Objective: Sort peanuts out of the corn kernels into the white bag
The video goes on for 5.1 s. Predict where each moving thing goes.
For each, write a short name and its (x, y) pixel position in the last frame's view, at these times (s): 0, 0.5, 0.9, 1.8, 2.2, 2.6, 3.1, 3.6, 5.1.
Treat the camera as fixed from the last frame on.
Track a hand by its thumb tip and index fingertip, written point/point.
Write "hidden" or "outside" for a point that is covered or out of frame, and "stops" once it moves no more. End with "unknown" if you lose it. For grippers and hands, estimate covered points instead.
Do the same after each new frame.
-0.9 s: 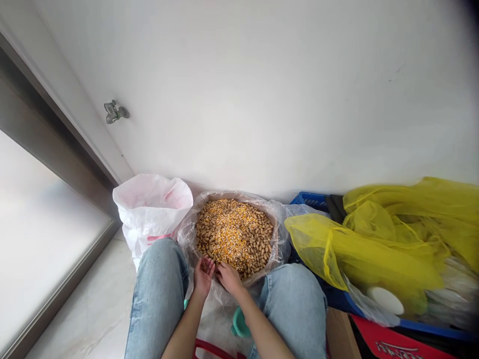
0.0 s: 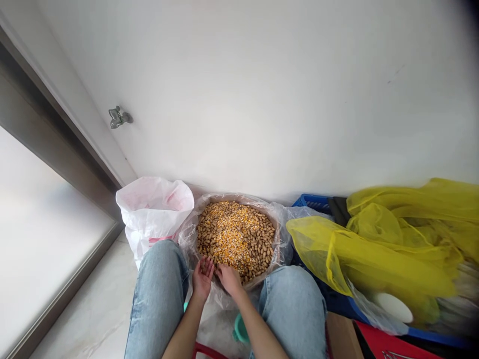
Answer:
right hand: (219, 269)/(218, 270) (222, 267)/(219, 265) (218, 260)/(218, 261) (222, 258)/(220, 259) (225, 276)/(221, 268) (225, 269)/(223, 267) (225, 274)/(220, 271) (227, 273)/(224, 272) (227, 273)/(225, 275)

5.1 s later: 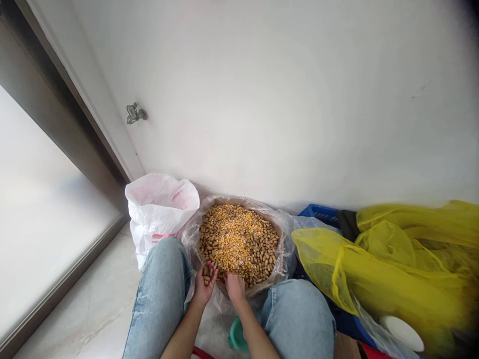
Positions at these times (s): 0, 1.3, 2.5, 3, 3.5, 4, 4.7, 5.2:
right hand: (228, 277)/(226, 278) (213, 246)/(213, 249) (228, 284)/(224, 284) (232, 291)/(227, 288) (230, 291)/(227, 287) (245, 275)/(240, 277) (242, 276)/(237, 275) (241, 276)/(238, 278)

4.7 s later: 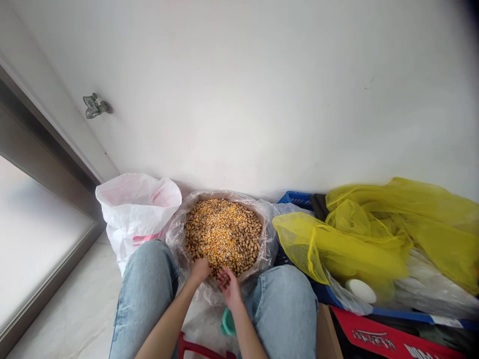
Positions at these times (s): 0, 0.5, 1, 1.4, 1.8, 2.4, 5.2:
left hand: (213, 269)/(209, 268) (205, 268)/(206, 265) (217, 267)/(215, 271) (208, 268)/(207, 267) (209, 264)/(208, 269) (218, 266)/(217, 268) (198, 247)/(202, 246)

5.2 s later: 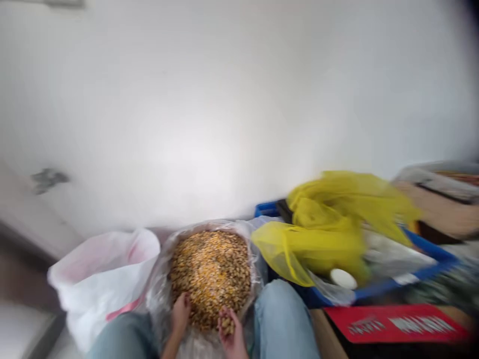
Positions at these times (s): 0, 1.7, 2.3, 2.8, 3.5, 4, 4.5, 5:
left hand: (186, 299)/(192, 296) (204, 310)/(205, 313) (205, 324)/(205, 318) (216, 323)/(217, 325) (189, 300)/(190, 298) (198, 310)/(200, 309) (203, 310)/(205, 311) (202, 316)/(203, 318)

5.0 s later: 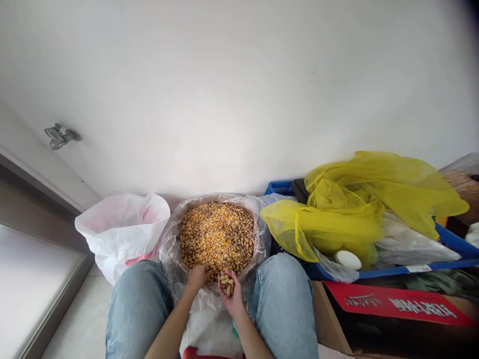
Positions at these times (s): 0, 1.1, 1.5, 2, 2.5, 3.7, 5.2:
handful of peanuts: (228, 285) (227, 285) (226, 283) (228, 288) (211, 268) hidden hidden
left hand: (207, 272)/(206, 273) (203, 273)/(205, 273) (207, 273)/(207, 275) (220, 271)/(225, 262) (184, 255)/(189, 250) (201, 266)/(202, 265) (202, 263)/(205, 270)
right hand: (231, 272)/(228, 271) (231, 272)/(228, 270) (231, 272)/(228, 270) (228, 271)/(225, 271) (210, 254)/(207, 262) (224, 280)/(221, 273) (219, 266)/(216, 267)

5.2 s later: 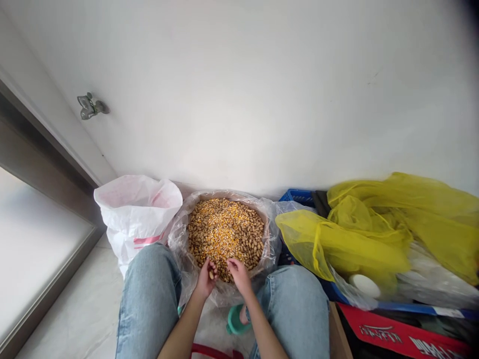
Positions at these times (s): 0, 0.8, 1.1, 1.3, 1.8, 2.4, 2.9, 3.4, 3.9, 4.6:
right hand: (228, 263)/(224, 263) (218, 269)/(217, 270) (227, 260)/(224, 260) (244, 259)/(242, 256) (242, 270)/(238, 271) (235, 265)/(232, 264) (241, 270)/(238, 271) (229, 262)/(226, 259) (239, 271)/(236, 274) (221, 273)/(217, 269)

